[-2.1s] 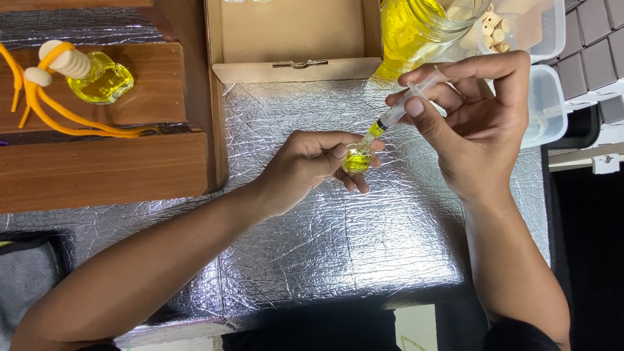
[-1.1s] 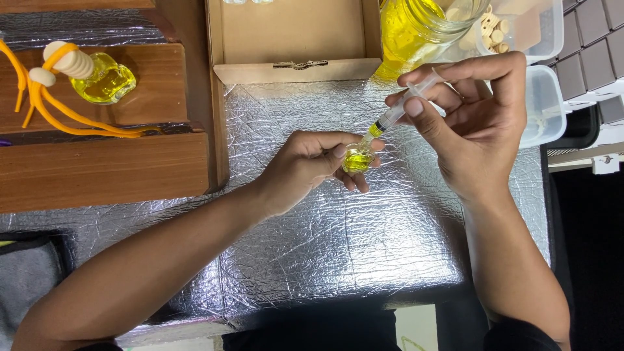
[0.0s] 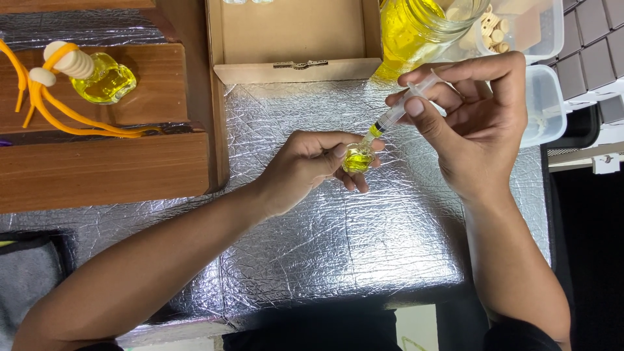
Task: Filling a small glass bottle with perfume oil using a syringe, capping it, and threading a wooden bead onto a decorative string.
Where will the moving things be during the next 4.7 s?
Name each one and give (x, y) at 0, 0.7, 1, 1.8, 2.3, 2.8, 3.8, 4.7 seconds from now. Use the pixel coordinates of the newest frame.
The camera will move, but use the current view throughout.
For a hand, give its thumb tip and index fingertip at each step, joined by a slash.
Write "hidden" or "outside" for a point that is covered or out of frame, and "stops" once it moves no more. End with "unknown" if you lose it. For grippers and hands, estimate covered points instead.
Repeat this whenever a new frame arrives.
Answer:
clear plastic syringe: (398, 110) (397, 111) (398, 111) (397, 112) (396, 112) (396, 113) (394, 114) (421, 104)
right hand: (407, 105)/(452, 82) (409, 105)/(450, 83) (409, 106)/(451, 82) (408, 106)/(449, 84) (409, 106)/(447, 85) (410, 106)/(442, 91) (409, 105)/(437, 90) (446, 89)/(465, 57)

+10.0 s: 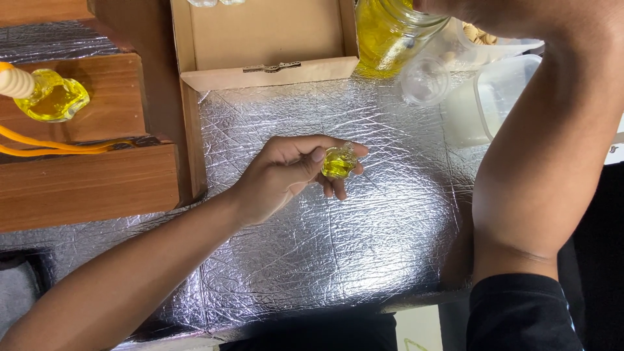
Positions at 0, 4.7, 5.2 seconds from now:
left hand: (328, 157)/(359, 151) (322, 155)/(355, 143) (319, 152)/(352, 140)

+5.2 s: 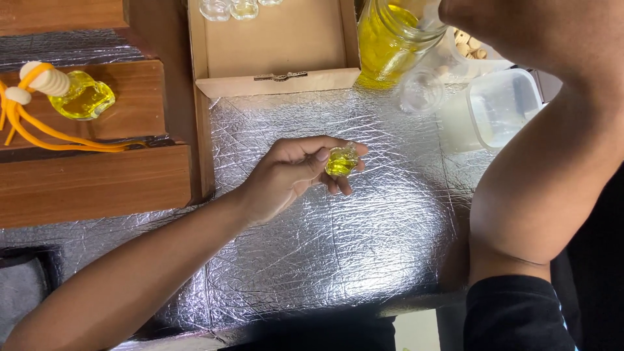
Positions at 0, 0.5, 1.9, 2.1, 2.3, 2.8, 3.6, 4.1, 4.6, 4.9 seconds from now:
small glass perfume bottle: (341, 161) (342, 168) (339, 172) (339, 169) (340, 168) (341, 173) (343, 178) stops
clear plastic syringe: hidden (431, 22) (502, 51) (485, 62) (475, 78) (408, 131) (402, 141) (398, 136) (396, 133) (394, 132)
left hand: (328, 156)/(358, 145) (330, 167)/(358, 155) (328, 169)/(356, 159) (327, 169)/(356, 160) (327, 169)/(356, 159) (330, 171)/(360, 163) (335, 175)/(362, 167) stops

